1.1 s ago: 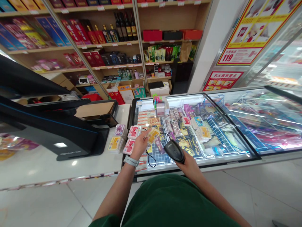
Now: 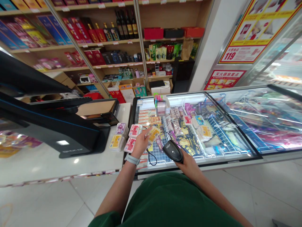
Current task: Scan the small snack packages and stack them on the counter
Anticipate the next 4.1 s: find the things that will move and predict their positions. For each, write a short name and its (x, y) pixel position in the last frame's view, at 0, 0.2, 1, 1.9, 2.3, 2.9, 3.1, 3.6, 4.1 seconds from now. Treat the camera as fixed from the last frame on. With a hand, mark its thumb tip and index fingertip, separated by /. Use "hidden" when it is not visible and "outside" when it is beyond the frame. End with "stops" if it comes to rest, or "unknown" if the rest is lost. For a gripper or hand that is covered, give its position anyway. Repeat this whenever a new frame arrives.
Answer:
black handheld barcode scanner: (173, 151) (172, 151) (174, 143) (173, 143) (173, 144) (175, 144) (176, 144) (179, 144) (183, 144)
clear snack box with yellow label: (152, 134) (152, 134) (144, 135) (130, 144) (131, 144) (134, 143) (133, 144) stops
left hand: (149, 136)/(152, 127) (149, 136)/(152, 128) (140, 138)/(140, 129) (126, 145)/(126, 138) (129, 145)/(128, 139) (136, 142)/(134, 135) (141, 141)/(141, 135) (154, 140)/(155, 135) (166, 137)/(168, 131)
right hand: (178, 161)/(175, 153) (177, 161)/(175, 154) (179, 151)/(176, 143) (175, 151)/(175, 145) (176, 151)/(175, 147) (178, 152)/(177, 145) (179, 152)/(178, 143) (182, 152)/(181, 143) (185, 152)/(183, 144)

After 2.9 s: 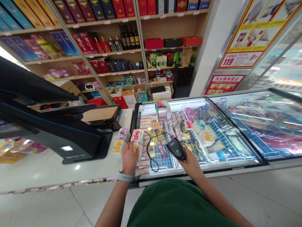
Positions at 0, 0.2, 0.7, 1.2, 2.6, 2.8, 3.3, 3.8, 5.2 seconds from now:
black handheld barcode scanner: (176, 149) (177, 149) (181, 150) (184, 150) (193, 148) (192, 148) (192, 149) (185, 151) (181, 147)
clear snack box with red label: (189, 125) (189, 125) (189, 125) (189, 125) (187, 128) (186, 132) (183, 136) hidden (156, 143)
left hand: (137, 147)/(136, 141) (142, 146)/(142, 140) (155, 146)/(156, 141) (167, 142)/(169, 136) (187, 133)/(189, 132) (186, 132)/(187, 130) (184, 140)/(181, 132) unknown
right hand: (180, 158)/(178, 150) (180, 157)/(179, 148) (183, 158)/(182, 149) (187, 158)/(185, 149) (192, 153)/(193, 146) (191, 153)/(193, 147) (189, 154)/(191, 151) (183, 157)/(186, 150) (183, 155)/(181, 147)

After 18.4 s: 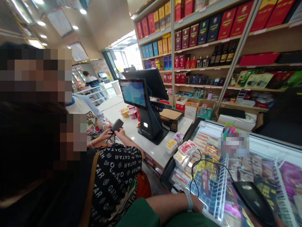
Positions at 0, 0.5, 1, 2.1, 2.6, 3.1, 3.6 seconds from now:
black handheld barcode scanner: hidden (256, 202) (264, 205) (268, 206) (270, 206) (275, 208) (284, 216)
left hand: (201, 216)/(199, 215) (204, 220)/(202, 217) (207, 220)/(205, 217) (215, 198)/(215, 193) (217, 195)/(219, 184) (223, 192)/(228, 182) (231, 186)/(240, 179)

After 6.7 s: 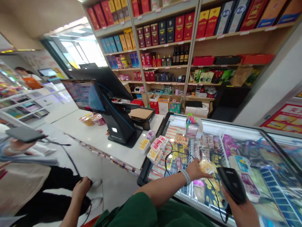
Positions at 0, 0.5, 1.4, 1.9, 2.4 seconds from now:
black handheld barcode scanner: (232, 184) (225, 184) (213, 184) (213, 183) (211, 185)
clear snack box with yellow label: (208, 167) (201, 168) (187, 171) (186, 171) (184, 171)

